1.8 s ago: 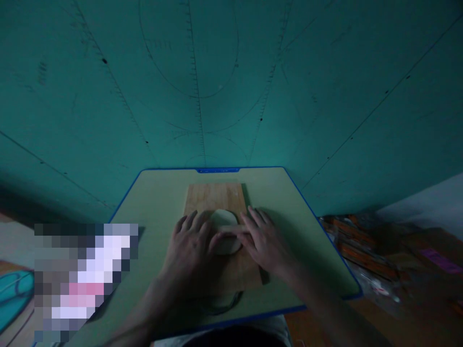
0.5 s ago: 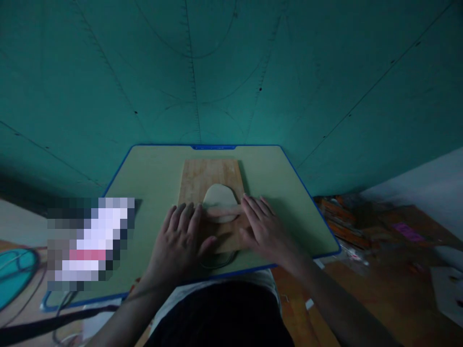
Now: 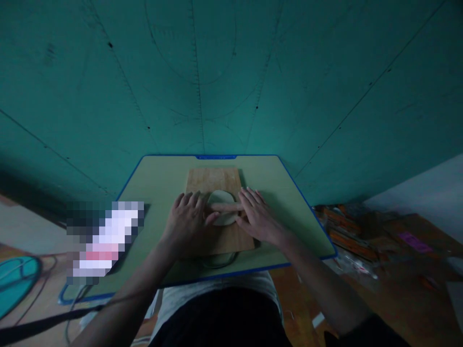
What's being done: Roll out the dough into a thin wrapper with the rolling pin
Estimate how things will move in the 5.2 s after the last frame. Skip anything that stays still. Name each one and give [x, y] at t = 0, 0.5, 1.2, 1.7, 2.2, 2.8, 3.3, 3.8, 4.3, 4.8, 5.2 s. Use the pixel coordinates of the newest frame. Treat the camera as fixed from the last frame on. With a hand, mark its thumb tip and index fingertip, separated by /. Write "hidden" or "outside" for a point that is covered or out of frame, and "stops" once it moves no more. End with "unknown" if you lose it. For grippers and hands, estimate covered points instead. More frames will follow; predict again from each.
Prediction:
wooden rolling pin: [221, 207] [222, 222] [219, 220] [219, 216] [220, 215] [220, 221] [221, 212] [221, 218] [223, 211] [221, 217] [222, 211]
left hand: [217, 215]/[208, 197] [211, 242]/[206, 219] [220, 190]/[216, 192] [218, 182]/[213, 185] [218, 180]/[212, 184] [216, 185]/[213, 187] [214, 175]/[212, 177] [217, 180]/[214, 183] [215, 170]/[214, 173] [214, 179]/[213, 181] [208, 171]/[213, 166]
right hand: [237, 217]/[236, 194] [248, 239]/[239, 213] [226, 190]/[223, 185] [226, 184]/[224, 183] [227, 181]/[225, 180] [229, 186]/[226, 182] [230, 178]/[227, 176] [231, 185]/[227, 182] [234, 173]/[229, 173] [232, 182]/[227, 179] [236, 173]/[225, 169]

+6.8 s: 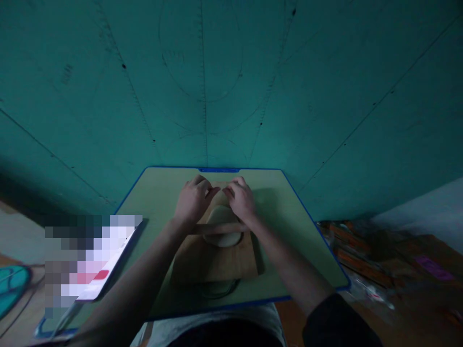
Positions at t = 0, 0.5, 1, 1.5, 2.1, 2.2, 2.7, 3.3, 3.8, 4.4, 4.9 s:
left hand: [215, 188]/[210, 194] [195, 219]/[196, 222] [202, 223]/[202, 226] [200, 237]/[198, 231] [203, 237]/[199, 232] [204, 237]/[199, 232] [205, 232]/[201, 228] [203, 223]/[201, 217] [202, 222]/[205, 216] [205, 225]/[206, 216] [196, 233]/[200, 226]
right hand: [225, 189]/[224, 194] [257, 191]/[249, 201] [244, 221]/[242, 220] [241, 236]/[245, 232] [239, 235]/[245, 230] [240, 236]/[245, 231] [244, 234]/[245, 229] [244, 234]/[243, 229] [247, 235]/[244, 225] [257, 232]/[252, 226] [259, 233]/[253, 226]

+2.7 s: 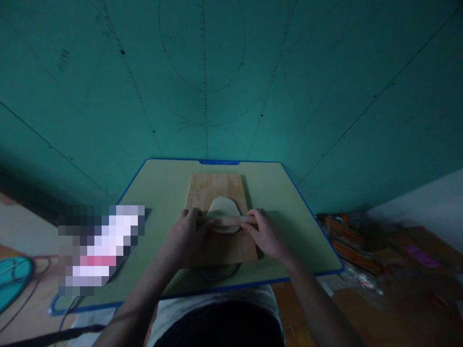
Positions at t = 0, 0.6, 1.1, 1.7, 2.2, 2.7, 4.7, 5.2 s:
wooden rolling pin: [224, 221] [221, 221] [223, 220] [228, 220] [224, 220] [221, 226] [220, 206] [219, 215]
left hand: [206, 221]/[202, 218] [205, 212]/[203, 206] [204, 212]/[206, 206] [207, 214]/[208, 207] [198, 222]/[202, 216] [196, 219]/[195, 229] [202, 192]/[201, 192] [201, 221]/[205, 212]
right hand: [245, 224]/[245, 218] [244, 224]/[243, 219] [247, 224]/[245, 215] [257, 221]/[252, 216] [259, 222]/[253, 216] [254, 223]/[254, 225] [243, 187]/[244, 186] [245, 198]/[244, 198]

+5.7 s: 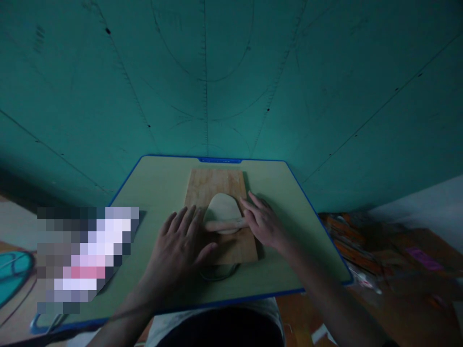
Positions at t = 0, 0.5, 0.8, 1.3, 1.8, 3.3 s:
wooden rolling pin: [219, 226] [218, 228] [169, 217] [176, 213] [155, 212] [158, 211]
flat piece of white dough: [224, 213] [223, 213] [223, 213] [223, 215] [224, 219] [214, 223]
left hand: [214, 243]/[204, 210] [189, 244]/[196, 231] [163, 253]/[160, 247] [178, 246]/[172, 240] [166, 241]/[165, 237] [163, 240]/[167, 237]
right hand: [245, 211]/[238, 199] [254, 191]/[246, 182] [231, 172]/[228, 167] [226, 200]/[209, 195] [214, 216]/[212, 210] [218, 220]/[213, 202]

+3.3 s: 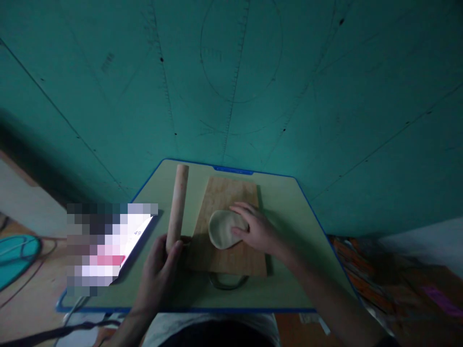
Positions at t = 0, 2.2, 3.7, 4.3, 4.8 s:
wooden rolling pin: [177, 212] [225, 223] [230, 231] [226, 218] [227, 229]
left hand: [181, 240]/[181, 238] [216, 205]/[210, 200] [220, 222]/[216, 205] [217, 208]/[216, 199] [218, 227]/[208, 206]
right hand: [229, 227]/[226, 209] [240, 211]/[240, 197] [244, 225]/[247, 211] [238, 203]/[242, 189] [242, 220]/[241, 208]

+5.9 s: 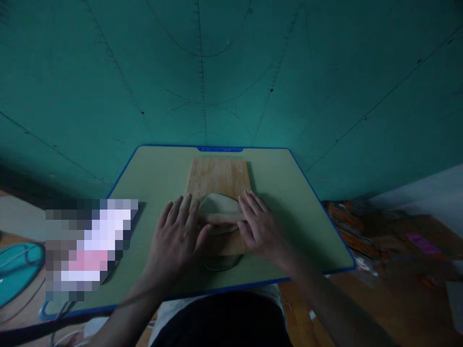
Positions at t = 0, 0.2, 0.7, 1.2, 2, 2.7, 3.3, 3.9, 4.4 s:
wooden rolling pin: [218, 219] [219, 228] [217, 220] [216, 220] [215, 211] [220, 216] [222, 215] [222, 221] [215, 230]
left hand: [209, 227]/[200, 201] [205, 248]/[196, 215] [205, 226]/[196, 202] [206, 234]/[193, 207] [204, 215]/[191, 196] [204, 196]/[200, 183] [213, 182]/[207, 170] [218, 186]/[214, 172] [206, 195]/[207, 179]
right hand: [239, 220]/[235, 198] [243, 247]/[239, 216] [238, 221]/[235, 199] [235, 225]/[235, 200] [229, 197]/[231, 182] [239, 217]/[234, 201] [235, 219]/[234, 199] [231, 235]/[228, 212] [216, 264]/[205, 240]

